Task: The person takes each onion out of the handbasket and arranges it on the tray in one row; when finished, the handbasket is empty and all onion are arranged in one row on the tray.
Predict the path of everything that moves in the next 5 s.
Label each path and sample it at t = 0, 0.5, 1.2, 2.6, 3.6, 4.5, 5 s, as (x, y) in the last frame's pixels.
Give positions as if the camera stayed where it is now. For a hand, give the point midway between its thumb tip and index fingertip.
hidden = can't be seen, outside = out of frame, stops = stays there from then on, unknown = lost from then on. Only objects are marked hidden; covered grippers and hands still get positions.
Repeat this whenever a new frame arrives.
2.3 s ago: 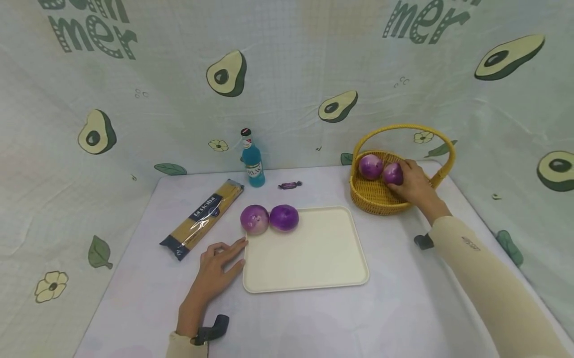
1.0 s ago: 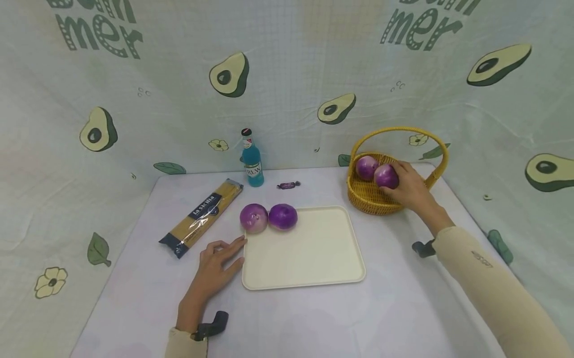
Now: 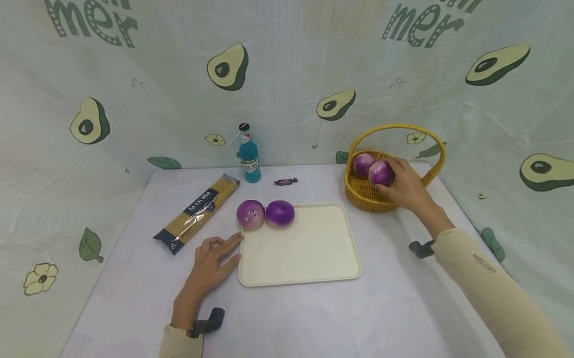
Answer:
purple onion: (382, 174) (379, 175) (366, 177) (343, 187) (334, 192) (329, 194) (325, 197)
right hand: (387, 174) (384, 175) (371, 177) (346, 188) (337, 193) (331, 197) (327, 199)

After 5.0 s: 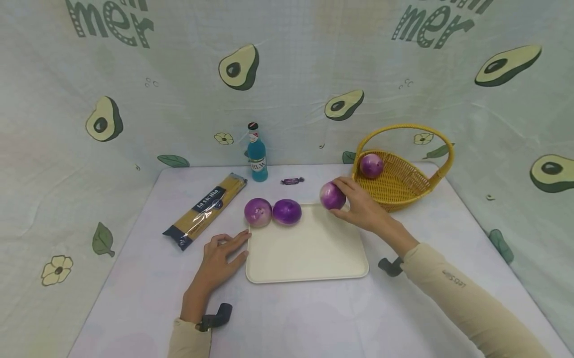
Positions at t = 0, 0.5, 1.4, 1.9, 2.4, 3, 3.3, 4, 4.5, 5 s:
purple onion: (333, 196) (330, 198) (326, 202) (323, 204) (319, 206) (317, 208) stops
right hand: (335, 198) (332, 200) (328, 204) (324, 206) (320, 208) (318, 210) (317, 211) (315, 210) (315, 208) (328, 205)

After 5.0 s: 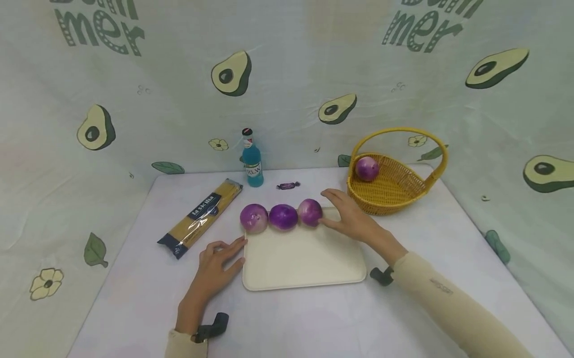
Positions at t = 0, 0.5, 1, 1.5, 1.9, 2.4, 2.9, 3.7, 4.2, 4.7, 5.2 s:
right hand: (323, 208) (341, 200) (354, 194) (366, 189) (370, 186) (372, 183) (371, 180) (371, 175) (372, 171) stops

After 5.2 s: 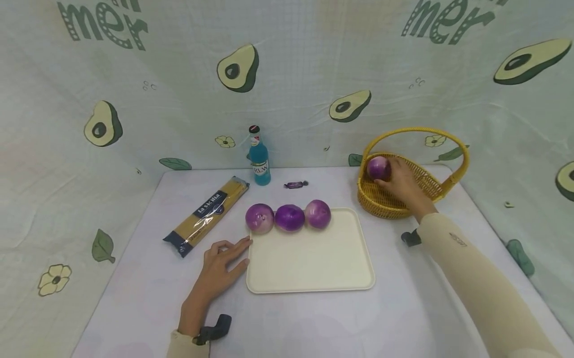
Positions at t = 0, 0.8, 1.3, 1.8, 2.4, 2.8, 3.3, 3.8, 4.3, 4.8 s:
purple onion: (378, 168) (378, 168) (379, 170) (385, 175) (386, 179) (387, 182) (386, 184) (383, 187) (380, 189) (375, 190)
right hand: (387, 170) (384, 168) (385, 171) (391, 174) (392, 180) (394, 184) (393, 186) (390, 189) (386, 192) (380, 193)

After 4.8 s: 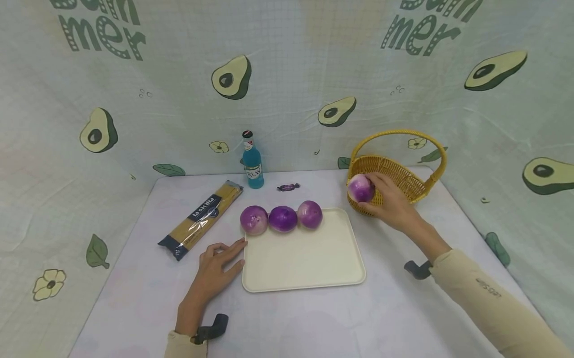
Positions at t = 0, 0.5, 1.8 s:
purple onion: (361, 189) (354, 195) (339, 210)
right hand: (367, 192) (358, 198) (344, 213)

